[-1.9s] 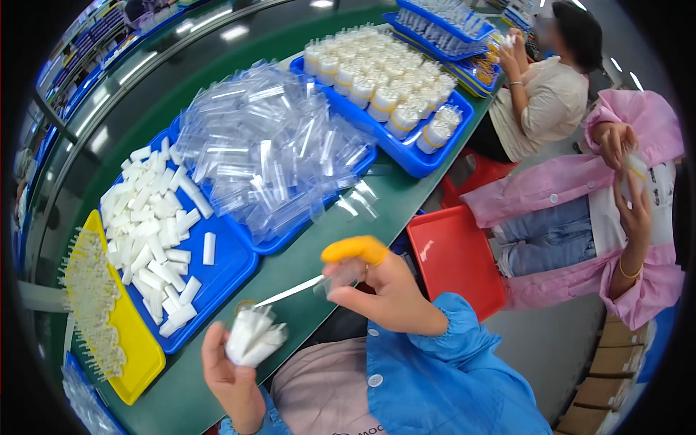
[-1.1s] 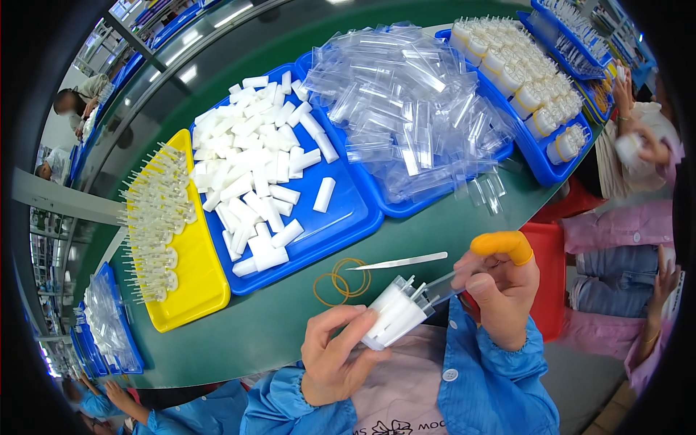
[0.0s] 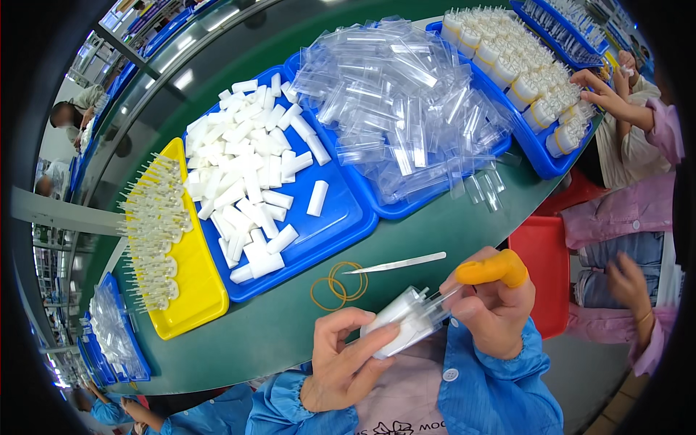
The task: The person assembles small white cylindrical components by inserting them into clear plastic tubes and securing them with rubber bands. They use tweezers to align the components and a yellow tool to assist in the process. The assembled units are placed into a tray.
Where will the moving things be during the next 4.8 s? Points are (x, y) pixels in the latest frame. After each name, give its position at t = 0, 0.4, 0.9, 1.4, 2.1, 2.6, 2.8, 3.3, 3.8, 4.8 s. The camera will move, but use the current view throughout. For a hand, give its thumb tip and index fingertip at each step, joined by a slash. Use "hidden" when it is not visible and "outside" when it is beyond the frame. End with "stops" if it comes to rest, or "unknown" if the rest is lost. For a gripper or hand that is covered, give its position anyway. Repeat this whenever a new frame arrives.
white cylindrical pronged assembly: (402, 321) (397, 323) (379, 345) (291, 354) (337, 354) (284, 344) (280, 339) (342, 333) (300, 321) (340, 331)
clear plastic sleeve: (428, 313) (409, 330) hidden hidden hidden hidden hidden hidden hidden hidden
yellow rubber band: (328, 295) (328, 295) (328, 295) (328, 295) (352, 329) (347, 311) (335, 331) (322, 328) (311, 324) (346, 340)
metal tweezers: (400, 263) (400, 263) (400, 263) (400, 263) (400, 263) (400, 263) (400, 263) (400, 263) (389, 269) (367, 261)
left hand: (391, 357)/(390, 326) (397, 370)/(383, 288) (368, 350)/(403, 314) (275, 365)/(312, 321) (366, 365)/(342, 334) (320, 367)/(303, 328) (288, 356)/(294, 319) (349, 329)/(317, 277) (293, 336)/(311, 280) (308, 335)/(358, 298)
right hand: (444, 315)/(457, 275) (428, 329)/(434, 289) (376, 377)/(357, 315) (344, 339)/(331, 302) (333, 334)/(325, 313) (364, 360)/(357, 342) (398, 386)/(374, 372) (349, 347)/(335, 306) (415, 269)/(420, 257) (361, 281)/(354, 276)

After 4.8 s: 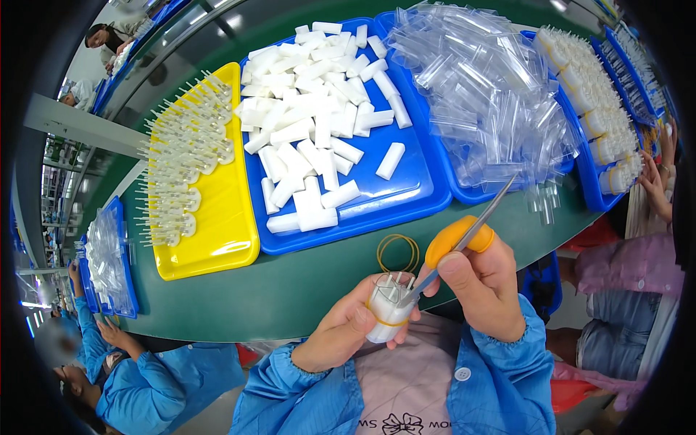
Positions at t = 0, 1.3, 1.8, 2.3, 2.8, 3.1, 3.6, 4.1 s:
white cylindrical pronged assembly: (389, 309) (399, 306) (399, 321) (397, 323) (403, 320) (394, 324) (402, 319) (383, 299)
yellow rubber band: (387, 319) (396, 314) (398, 328) (395, 330) (402, 322) (392, 331) (400, 327) (383, 305)
metal tweezers: (462, 239) (484, 241) (479, 271) (475, 267) (502, 249) (495, 253) (498, 255) (484, 228)
left hand: (361, 308)/(409, 276) (370, 284)/(422, 270) (375, 301)/(429, 292) (374, 295)/(432, 304) (375, 286)/(427, 283) (365, 301)/(422, 288) (382, 308)/(429, 281) (359, 287)/(407, 261)
right hand: (444, 259)/(431, 252) (470, 251)/(459, 243) (452, 285)/(442, 271) (455, 285)/(441, 270) (489, 261)/(476, 249) (484, 263)/(471, 251) (487, 265)/(475, 248) (501, 236)/(506, 218)

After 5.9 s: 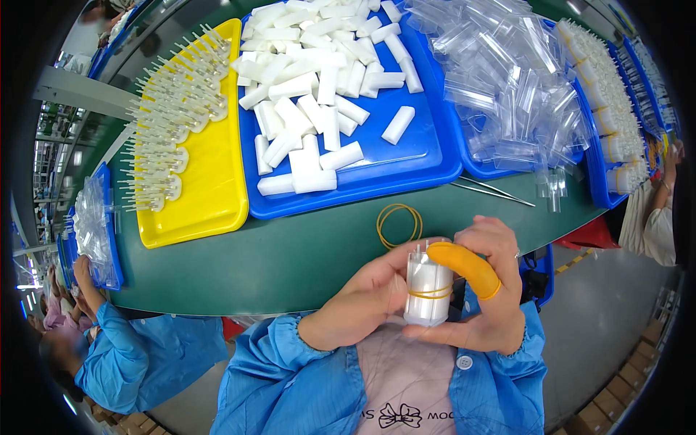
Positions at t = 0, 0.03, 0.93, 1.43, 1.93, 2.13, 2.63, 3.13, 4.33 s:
white cylindrical pronged assembly: (428, 287) (428, 287) (429, 288) (426, 281) (418, 273) (416, 275) (608, 228) (620, 175) (624, 176)
yellow rubber band: (428, 294) (428, 293) (429, 293) (426, 286) (418, 275) (416, 283) (604, 225) (616, 175) hidden
left hand: (418, 286)/(440, 244) (419, 285)/(442, 247) (415, 295)/(443, 250) (407, 275)/(440, 247) (389, 254)/(433, 242) (394, 263)/(426, 239) (391, 299)/(393, 236) (405, 292)/(405, 275) (274, 277)/(275, 260)
right hand: (413, 328)/(435, 255) (414, 328)/(435, 255) (414, 328)/(444, 255) (405, 323)/(436, 252) (406, 322)/(435, 252) (427, 336)/(449, 230) (603, 241)/(633, 218) (613, 178)/(634, 178) (391, 164)/(377, 131)

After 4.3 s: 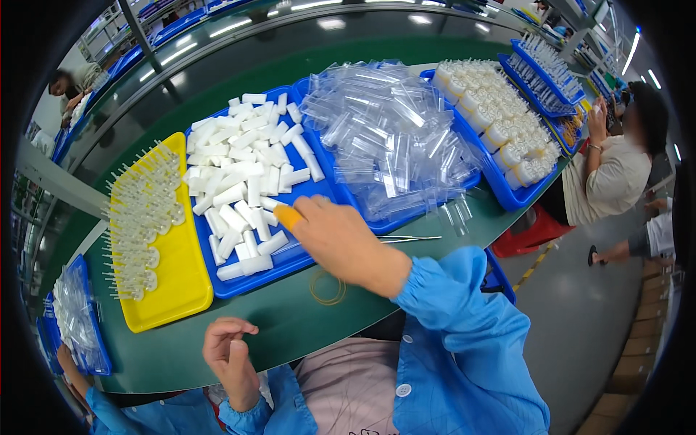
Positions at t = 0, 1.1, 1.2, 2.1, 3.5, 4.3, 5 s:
white pronged plastic base: hidden (228, 341) (301, 338) (365, 330) (286, 328) (291, 323) (282, 314)
small white tube piece: hidden (387, 304) (400, 284) (400, 282) (282, 327) (290, 322) (282, 312)
left hand: (239, 337)/(238, 326) (228, 354)/(209, 348) (291, 364)/(280, 355) (348, 353)/(353, 338) (278, 354)/(266, 348) (282, 349)/(272, 341) (275, 341)/(263, 332)
right hand: (308, 241)/(292, 219) (388, 305)/(380, 287) (403, 281)/(395, 268) (406, 271)/(404, 260) (424, 234)/(432, 280) (411, 232)/(418, 267) (407, 230)/(405, 258)

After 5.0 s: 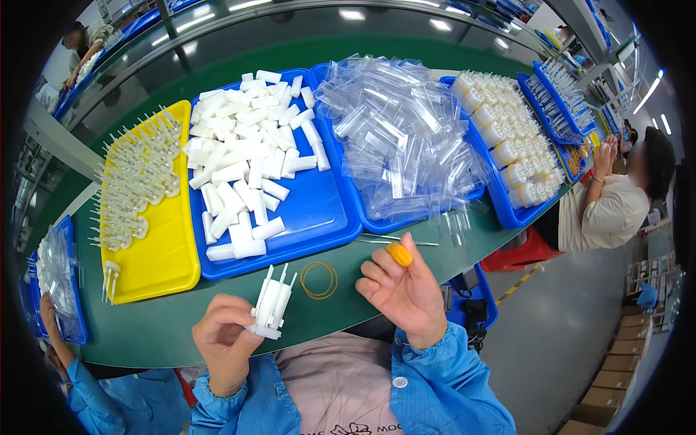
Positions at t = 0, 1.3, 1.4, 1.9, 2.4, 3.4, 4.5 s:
white pronged plastic base: (272, 303) (180, 301) (175, 301) (193, 300) (290, 326) (309, 330) (292, 304)
small white tube piece: (274, 302) (176, 296) (173, 296) (192, 295) (297, 331) (319, 338) (303, 310)
small white tube piece: hidden hidden hidden (234, 213) (317, 267) (315, 316) (288, 299)
left hand: (263, 331)/(251, 320) (176, 330)/(168, 312) (171, 329)/(164, 312) (193, 326)/(181, 313) (280, 358)/(276, 350) (297, 366)/(304, 360) (281, 335)/(267, 316)
right hand: (409, 232)/(404, 261) (292, 293)/(280, 275) (242, 259)/(231, 247) (244, 227)/(245, 215) (326, 254)/(315, 238) (319, 308)/(320, 286) (313, 314)/(305, 272)

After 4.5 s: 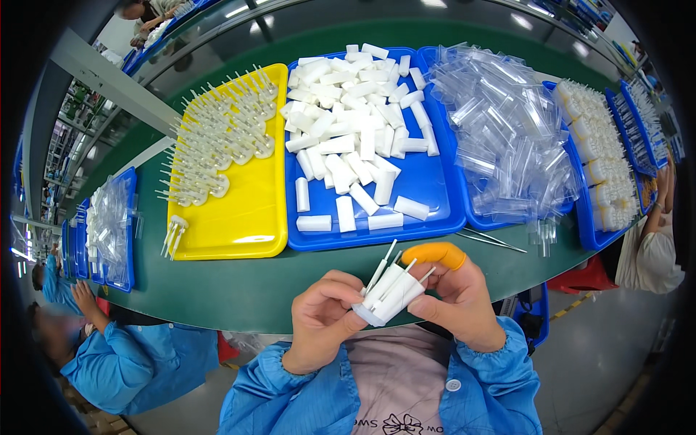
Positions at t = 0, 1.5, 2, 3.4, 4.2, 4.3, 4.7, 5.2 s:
white pronged plastic base: (388, 290) (385, 289) (384, 285) (381, 283) (364, 274) (368, 278) (378, 279) (383, 279)
small white tube piece: (398, 298) (392, 295) (391, 291) (391, 287) (372, 277) (376, 281) (388, 286) (391, 283)
small white tube piece: (412, 208) (420, 228) (400, 246) (383, 278) hidden hidden hidden hidden
small white tube piece: (385, 221) (385, 221) (385, 221) (385, 221) (400, 215) (396, 224) (387, 267) (374, 269)
left hand: (366, 320)/(357, 298) (367, 318)/(371, 309) (366, 313)/(372, 308) (363, 305)/(356, 288) (345, 295)/(347, 287) (350, 299)/(352, 292) (356, 311)/(371, 304) (363, 303)/(368, 292)
right hand: (408, 304)/(410, 259) (429, 210)/(416, 197) (408, 222)/(400, 204) (406, 266)/(401, 239) (415, 209)/(408, 201) (413, 213)/(404, 207) (398, 257)/(391, 245) (400, 217)/(393, 197)

